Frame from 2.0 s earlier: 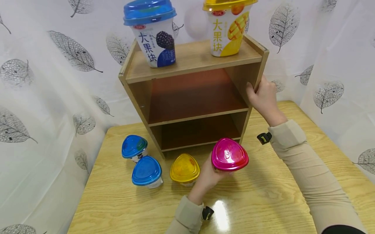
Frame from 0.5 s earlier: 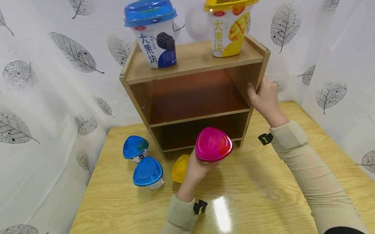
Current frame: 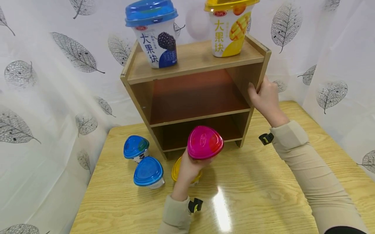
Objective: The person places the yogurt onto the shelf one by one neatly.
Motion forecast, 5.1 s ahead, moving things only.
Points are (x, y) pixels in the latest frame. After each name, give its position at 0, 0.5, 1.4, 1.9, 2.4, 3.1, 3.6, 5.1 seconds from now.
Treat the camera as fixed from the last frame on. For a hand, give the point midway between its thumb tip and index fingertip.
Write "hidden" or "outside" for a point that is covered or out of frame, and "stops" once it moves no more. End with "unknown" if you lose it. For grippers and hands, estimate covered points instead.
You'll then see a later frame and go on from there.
strawberry yogurt cup with pink lid: (205, 145) (197, 143) (183, 140) (177, 138) (176, 133) (170, 127) (167, 120) (160, 112)
left hand: (206, 149) (199, 147) (184, 141) (178, 140) (174, 138) (169, 130) (166, 125) (159, 117)

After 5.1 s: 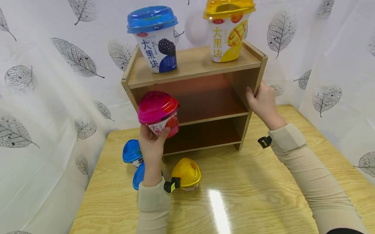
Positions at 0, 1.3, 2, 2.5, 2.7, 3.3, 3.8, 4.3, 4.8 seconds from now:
strawberry yogurt cup with pink lid: (160, 115) (159, 109) (166, 106) (169, 104) stops
left hand: (159, 121) (158, 116) (163, 113) (166, 110) (167, 109) (167, 108) (164, 119) (172, 136) (178, 150)

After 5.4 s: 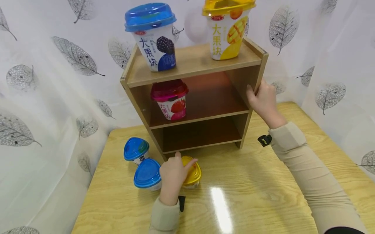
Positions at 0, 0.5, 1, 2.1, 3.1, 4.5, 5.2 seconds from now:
left hand: (187, 157) (191, 161) (196, 163) (185, 163) (183, 166) (189, 167) (185, 168)

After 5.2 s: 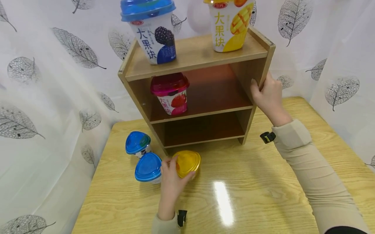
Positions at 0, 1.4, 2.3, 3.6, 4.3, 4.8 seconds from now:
mango yogurt cup with yellow lid: (187, 165) (190, 162) (191, 161) (199, 156) (206, 145) (211, 135)
left hand: (185, 164) (184, 166) (189, 166) (197, 162) (201, 150) (207, 140)

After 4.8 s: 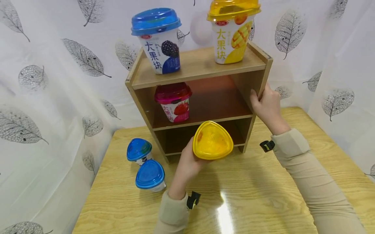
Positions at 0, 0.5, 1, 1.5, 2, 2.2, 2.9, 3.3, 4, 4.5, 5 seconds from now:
mango yogurt cup with yellow lid: (212, 141) (215, 131) (218, 119) (225, 108) (224, 103) (225, 101) (229, 97) (230, 94) stops
left hand: (208, 146) (211, 134) (214, 123) (218, 115) (219, 109) (221, 107) (225, 99) (225, 96) (218, 102) (204, 135) (154, 156)

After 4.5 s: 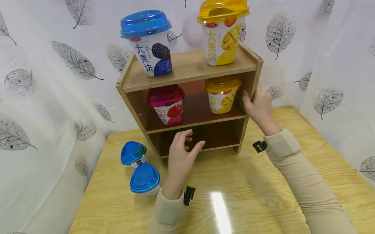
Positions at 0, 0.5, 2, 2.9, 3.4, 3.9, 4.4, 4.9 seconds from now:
left hand: (197, 136) (148, 159) (144, 172) (148, 169) (149, 171) (145, 172) (140, 175) (140, 174)

